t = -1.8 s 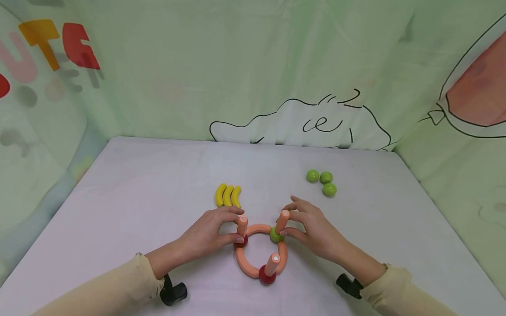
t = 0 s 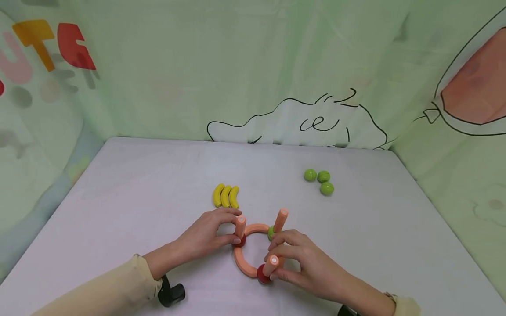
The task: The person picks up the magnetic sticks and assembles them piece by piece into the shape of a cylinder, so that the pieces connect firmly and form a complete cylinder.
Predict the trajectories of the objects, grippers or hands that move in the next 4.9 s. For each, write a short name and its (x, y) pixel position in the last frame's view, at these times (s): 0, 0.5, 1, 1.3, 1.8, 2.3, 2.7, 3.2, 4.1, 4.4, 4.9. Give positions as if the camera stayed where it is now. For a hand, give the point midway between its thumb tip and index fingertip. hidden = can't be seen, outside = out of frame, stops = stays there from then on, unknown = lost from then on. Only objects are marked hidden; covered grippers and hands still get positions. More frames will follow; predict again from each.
green magnetic ball: (327, 189) (327, 189) (327, 189) (327, 189) (327, 189) (327, 189) (327, 189) (327, 189) (333, 198) (336, 201) (322, 210)
right hand: (280, 272) (280, 272) (291, 254) (293, 235) (289, 237) (293, 240) (295, 238) (334, 188) (343, 199) (346, 203) (331, 211)

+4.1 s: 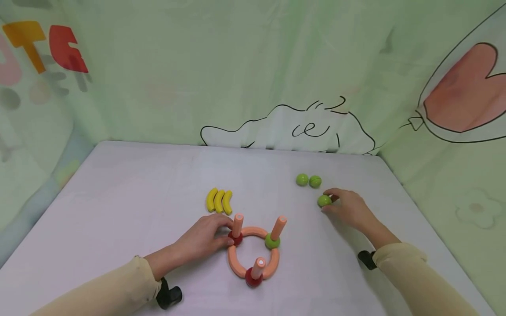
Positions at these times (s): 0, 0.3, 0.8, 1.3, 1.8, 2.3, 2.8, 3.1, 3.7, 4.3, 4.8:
green magnetic ball: (324, 202) (327, 204) (314, 213) (271, 251) (265, 257) (265, 256) (265, 257) (264, 256) (264, 257) (257, 257) (256, 257)
right hand: (334, 202) (337, 206) (322, 214) (281, 252) (273, 259) (272, 259) (299, 216) (290, 232) (287, 244) (289, 250) (290, 253)

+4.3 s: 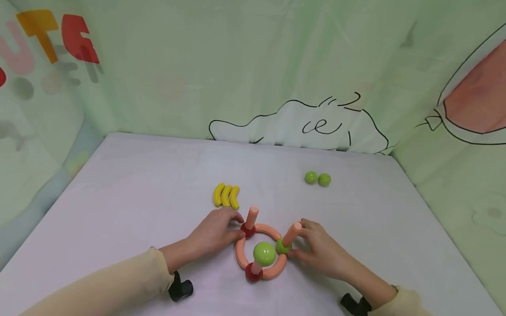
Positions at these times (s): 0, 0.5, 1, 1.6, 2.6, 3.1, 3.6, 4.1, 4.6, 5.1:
green magnetic ball: (264, 255) (262, 255) (255, 249) (253, 249) (248, 239) (246, 239) (245, 234) (246, 233) (246, 221) (247, 214)
left hand: (254, 230) (253, 240) (255, 236) (251, 242) (256, 235) (255, 239) (253, 238) (251, 254) (250, 245) (252, 239)
right hand: (297, 249) (298, 252) (299, 257) (301, 243) (292, 238) (295, 246) (290, 238) (289, 240) (293, 246) (295, 252)

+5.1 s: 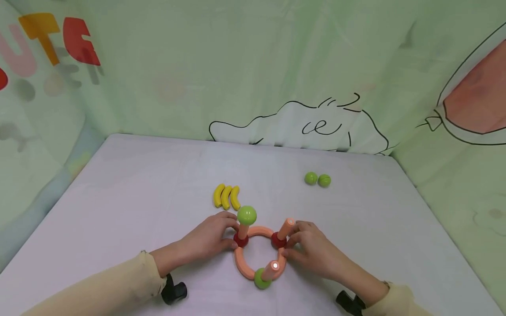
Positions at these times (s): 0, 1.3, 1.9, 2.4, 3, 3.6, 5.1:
right hand: (295, 253) (292, 247) (293, 244) (293, 245) (293, 246) (293, 245) (295, 241)

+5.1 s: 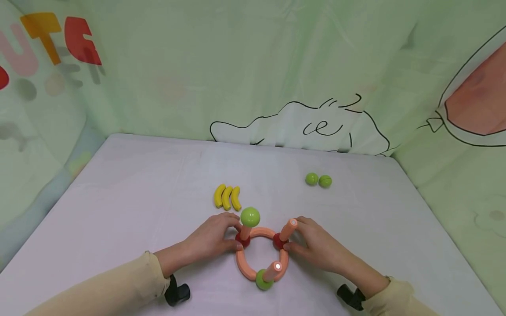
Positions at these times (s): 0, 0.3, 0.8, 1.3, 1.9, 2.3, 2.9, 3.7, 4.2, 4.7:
green magnetic ball: (325, 181) (325, 181) (325, 182) (338, 193) (343, 205) (334, 219) (287, 259) (276, 262) stops
right hand: (296, 242) (316, 203) (336, 183) (348, 194) (353, 205) (342, 220) (295, 259) (286, 263) (286, 263) (309, 248)

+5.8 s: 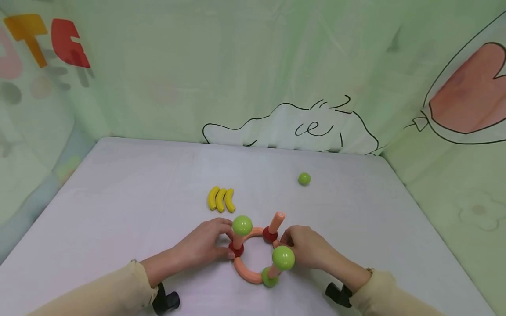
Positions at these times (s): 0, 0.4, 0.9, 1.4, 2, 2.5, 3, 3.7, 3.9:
green magnetic ball: (242, 226) (243, 231) (243, 232) (242, 233) (242, 240) (245, 246) stops
green magnetic ball: (283, 258) (288, 256) (290, 255) (289, 256) (292, 248) (292, 242) stops
left hand: (247, 249) (244, 255) (248, 253) (249, 254) (248, 259) (246, 263) (250, 231) (251, 237) (251, 237)
right hand: (290, 249) (288, 245) (296, 257) (287, 280) (292, 269) (294, 261) (291, 266) stops

